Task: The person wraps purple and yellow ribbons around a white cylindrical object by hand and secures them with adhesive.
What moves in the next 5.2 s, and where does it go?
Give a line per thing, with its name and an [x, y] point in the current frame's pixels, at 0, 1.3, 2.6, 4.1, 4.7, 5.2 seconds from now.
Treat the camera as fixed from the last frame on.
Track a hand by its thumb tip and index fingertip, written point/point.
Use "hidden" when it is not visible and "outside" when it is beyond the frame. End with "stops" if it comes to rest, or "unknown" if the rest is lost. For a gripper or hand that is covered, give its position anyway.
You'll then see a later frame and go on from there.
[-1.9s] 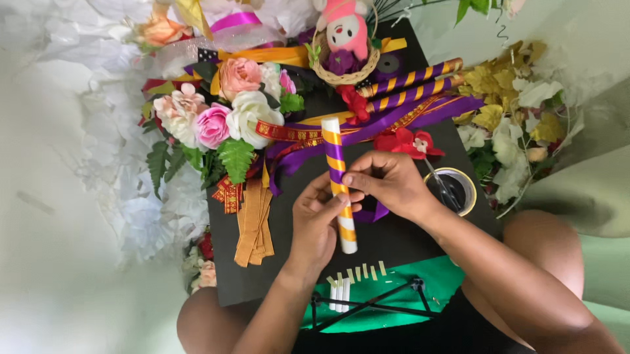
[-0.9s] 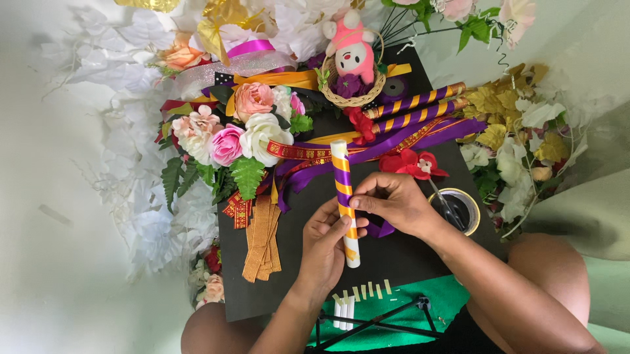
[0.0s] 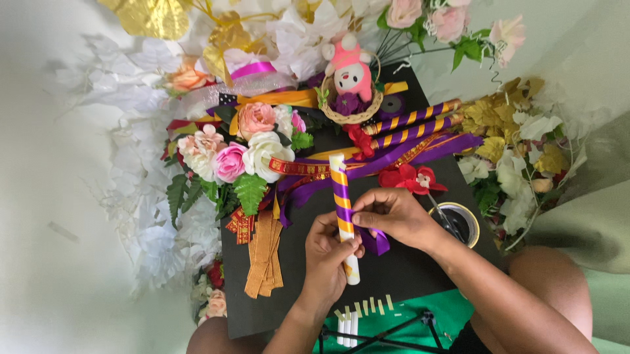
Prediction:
white tube wrapped in purple and yellow ribbon: [345, 219] [343, 213] [343, 211] [342, 204] stops
left hand: [357, 240]/[343, 219] [351, 237]/[347, 218] [351, 236]/[348, 217] [352, 237]/[350, 213] [345, 234]/[346, 207] [353, 242]/[348, 217]
right hand: [353, 220]/[350, 215] [354, 218]/[350, 217] [352, 220]/[360, 226] [353, 222]/[352, 220] stops

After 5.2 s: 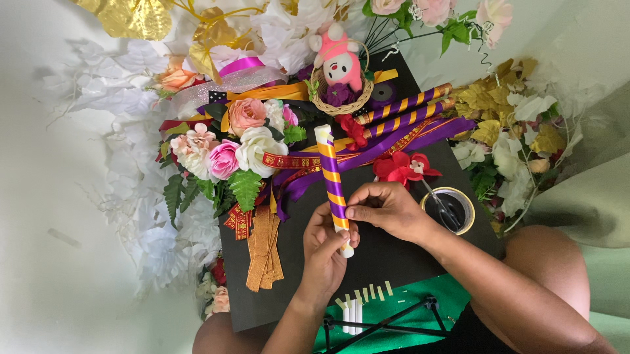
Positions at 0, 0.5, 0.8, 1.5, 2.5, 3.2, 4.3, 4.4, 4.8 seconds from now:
white tube wrapped in purple and yellow ribbon: [335, 192] [336, 184] [333, 184] [330, 184] [320, 185] [319, 186] [318, 191] stops
left hand: [348, 231]/[342, 206] [344, 223]/[342, 199] [347, 226]/[338, 202] [341, 225]/[337, 204] [343, 226]/[343, 202] [326, 210]/[334, 193] [323, 209]/[331, 194] [326, 210]/[330, 194] [330, 213]/[331, 193]

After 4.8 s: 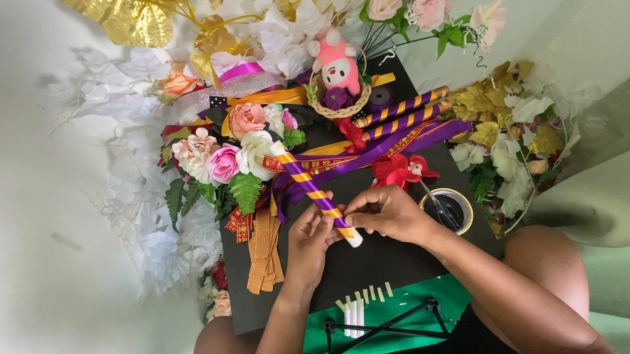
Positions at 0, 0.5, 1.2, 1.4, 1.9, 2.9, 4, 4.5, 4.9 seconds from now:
white tube wrapped in purple and yellow ribbon: [316, 195] [315, 197] [307, 194] [305, 193] [303, 194] [303, 190] [299, 197] stops
left hand: [330, 215]/[331, 196] [331, 217]/[326, 199] [324, 215]/[320, 196] [328, 215]/[321, 193] [329, 219]/[320, 190] [334, 221]/[316, 190] [345, 230]/[317, 187] [339, 230]/[316, 189] [341, 231]/[321, 193]
right hand: [347, 222]/[344, 214] [348, 226]/[347, 215] [346, 224]/[343, 210] [343, 224]/[343, 211] [345, 222]/[344, 211] [341, 221]/[346, 209] [342, 221]/[345, 223] [396, 298]/[389, 283] [387, 293]/[389, 289]

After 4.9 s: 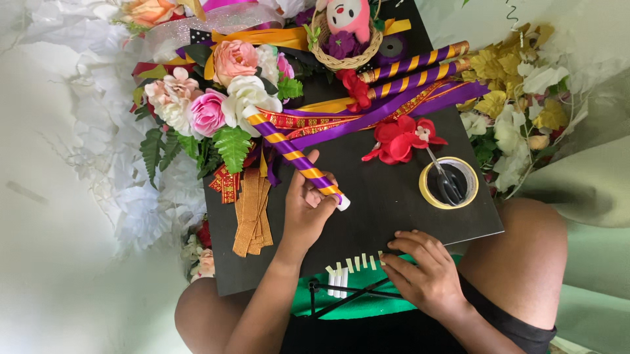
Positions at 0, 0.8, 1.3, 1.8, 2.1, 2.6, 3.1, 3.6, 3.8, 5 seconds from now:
white tube wrapped in purple and yellow ribbon: [297, 158] [297, 160] [303, 159] [305, 158] [304, 158] [310, 158] [312, 157] [317, 158] [317, 158] [311, 160]
small piece of beige tape: [381, 258] [367, 180] [357, 182] [349, 192] [348, 199] [348, 202] hidden hidden hidden hidden
left hand: [338, 197]/[319, 154] [337, 200]/[319, 157] [343, 202]/[324, 157] [343, 200]/[325, 157] [343, 200]/[324, 157] [345, 200]/[331, 161] [345, 200]/[332, 160] [347, 209]/[333, 160] [347, 208]/[334, 160] [343, 208]/[328, 160]
right hand: [382, 262]/[384, 259] [373, 187]/[374, 177] [357, 192]/[355, 173] [353, 198]/[346, 181] [352, 198]/[349, 185] [352, 200]/[359, 189] stops

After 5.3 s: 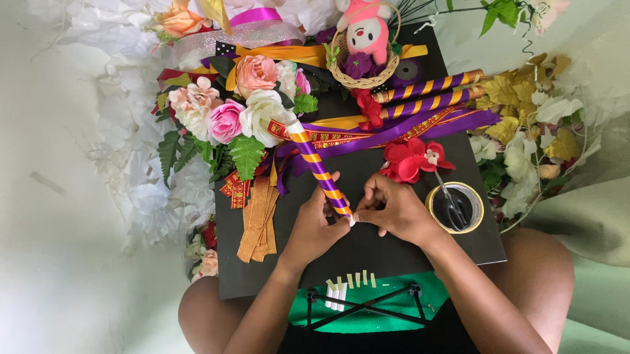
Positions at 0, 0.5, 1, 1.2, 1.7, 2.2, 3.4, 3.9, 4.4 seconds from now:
white tube wrapped in purple and yellow ribbon: [322, 174] [321, 176] [324, 176] [322, 177] [324, 176] [322, 176] [330, 175] [332, 179] [345, 187]
left hand: [347, 226]/[338, 177] [347, 227]/[340, 180] [349, 227]/[343, 180] [348, 227]/[341, 180] [349, 226]/[343, 181] [349, 227]/[341, 179] [348, 215]/[345, 185] [352, 214]/[345, 189] [343, 228]/[339, 201]
right hand: [355, 218]/[367, 203] [360, 215]/[372, 197] [355, 218]/[365, 204] [361, 214]/[370, 198] [355, 217]/[367, 203] [360, 219]/[368, 201] [353, 230]/[355, 204] [351, 234]/[358, 217] [354, 235]/[364, 222]

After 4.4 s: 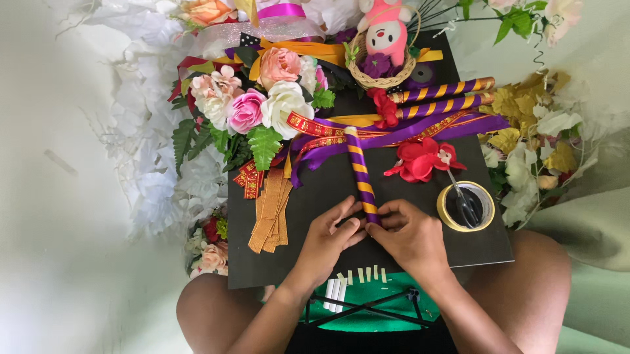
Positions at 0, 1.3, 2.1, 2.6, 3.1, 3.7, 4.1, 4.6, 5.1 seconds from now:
gold glitter ribbon strip: hidden [267, 217] [283, 237] [321, 204] [313, 218] [302, 212] [306, 189] stops
gold glitter ribbon strip: hidden hidden hidden hidden hidden [269, 186] [290, 201] [344, 228] [351, 232]
left hand: [358, 220]/[353, 195] [267, 236]/[256, 231] [297, 253]/[294, 223] [298, 192]/[295, 173] [240, 192]/[245, 184] [271, 200]/[265, 197] [288, 216]/[287, 209] [334, 234]/[329, 221] [345, 223]/[336, 214]
right hand: [367, 228]/[377, 216] [391, 210]/[400, 203] [363, 215]/[349, 188] [346, 220]/[337, 211] [339, 200]/[328, 202] [311, 189]/[300, 195] [307, 189]/[298, 195] [362, 223]/[357, 215] [373, 245]/[375, 237]

